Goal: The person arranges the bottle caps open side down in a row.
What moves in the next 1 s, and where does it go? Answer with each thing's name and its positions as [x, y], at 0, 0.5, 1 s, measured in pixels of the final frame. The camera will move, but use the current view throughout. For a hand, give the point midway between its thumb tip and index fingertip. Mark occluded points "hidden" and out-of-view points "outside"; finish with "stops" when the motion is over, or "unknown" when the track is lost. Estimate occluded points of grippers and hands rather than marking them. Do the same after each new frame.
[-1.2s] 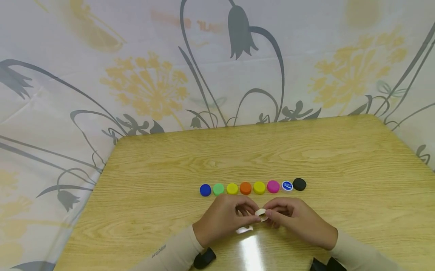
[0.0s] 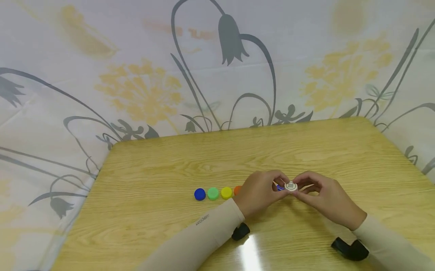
white bottle cap: [291, 187] [303, 182] [307, 184]
left hand: [290, 187] [302, 183] [306, 185]
right hand: [293, 188] [305, 184] [309, 184]

